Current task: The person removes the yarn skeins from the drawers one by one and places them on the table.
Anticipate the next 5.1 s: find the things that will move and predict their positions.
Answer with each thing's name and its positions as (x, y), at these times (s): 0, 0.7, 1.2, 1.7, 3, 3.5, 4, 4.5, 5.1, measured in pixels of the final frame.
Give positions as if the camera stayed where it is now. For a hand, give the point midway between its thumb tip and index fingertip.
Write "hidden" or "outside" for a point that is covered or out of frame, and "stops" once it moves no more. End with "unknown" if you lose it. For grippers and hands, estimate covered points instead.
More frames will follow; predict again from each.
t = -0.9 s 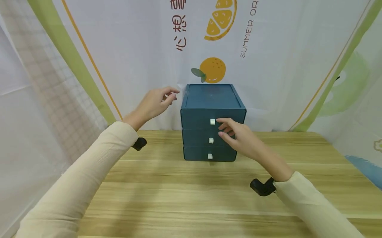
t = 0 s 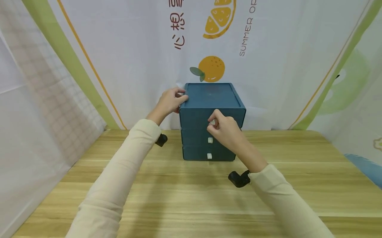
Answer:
blue drawer with white pull tab: (213, 119) (213, 121) (214, 126) (215, 131) (216, 148) stops
right hand: (207, 123) (207, 128) (209, 136) (210, 143) (210, 167) (209, 167) (218, 131) (211, 140) (211, 140)

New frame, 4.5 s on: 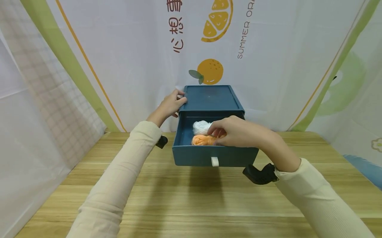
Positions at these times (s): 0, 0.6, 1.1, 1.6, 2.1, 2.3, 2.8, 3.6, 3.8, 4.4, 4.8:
orange yarn skein: (212, 140) (213, 140) (213, 137) (218, 125) (250, 117) (264, 120) (281, 142) (276, 182) (275, 188) (274, 191) (275, 193)
right hand: (209, 141) (209, 141) (209, 138) (214, 128) (246, 118) (261, 121) (277, 141) (269, 178) (267, 183) (264, 185) (266, 181)

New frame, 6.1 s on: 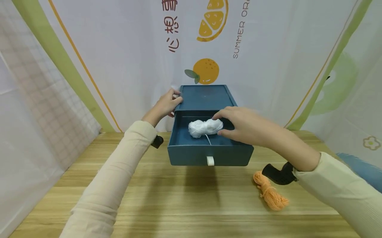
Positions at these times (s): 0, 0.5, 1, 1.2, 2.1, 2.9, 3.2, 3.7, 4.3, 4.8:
white yarn skein: (205, 128) (206, 128) (207, 135) (208, 136) (216, 124) (276, 132) (290, 155) (285, 179) (281, 185) (281, 185)
right hand: (213, 127) (204, 128) (204, 137) (204, 139) (213, 125) (277, 133) (289, 157) (284, 180) (278, 186) (276, 186)

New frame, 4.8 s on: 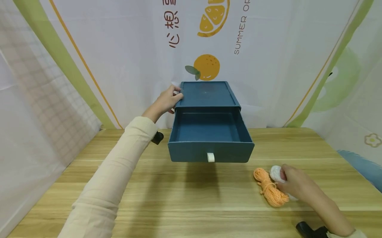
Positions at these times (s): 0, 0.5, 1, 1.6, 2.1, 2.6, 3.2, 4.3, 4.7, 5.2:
blue drawer with white pull tab: (211, 146) (211, 146) (211, 146) (211, 146) (211, 146) (211, 146) (211, 146) (211, 143) (211, 140) (209, 134)
right hand: (277, 183) (277, 185) (276, 183) (265, 164) (255, 159) (211, 165) (205, 163) (208, 158) (207, 153) (204, 145)

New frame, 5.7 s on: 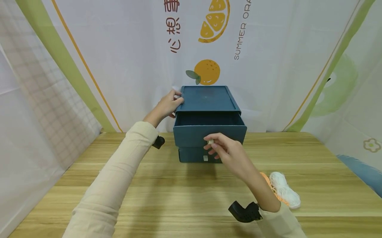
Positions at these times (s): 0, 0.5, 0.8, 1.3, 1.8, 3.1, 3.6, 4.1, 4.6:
blue drawer with white pull tab: (210, 133) (209, 129) (209, 128) (208, 125) (208, 122) stops
right hand: (205, 142) (203, 138) (203, 135) (203, 132) (203, 128) (205, 142) (199, 145) stops

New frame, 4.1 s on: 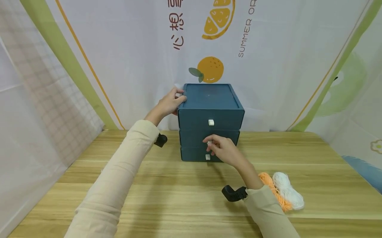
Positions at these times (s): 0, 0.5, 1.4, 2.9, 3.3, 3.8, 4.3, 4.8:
blue drawer with white pull tab: (209, 140) (209, 141) (210, 143) (212, 155) (212, 159) (212, 162) (212, 165) (212, 168)
right hand: (202, 144) (203, 146) (204, 152) (206, 172) (206, 176) (206, 181) (205, 182) (206, 189)

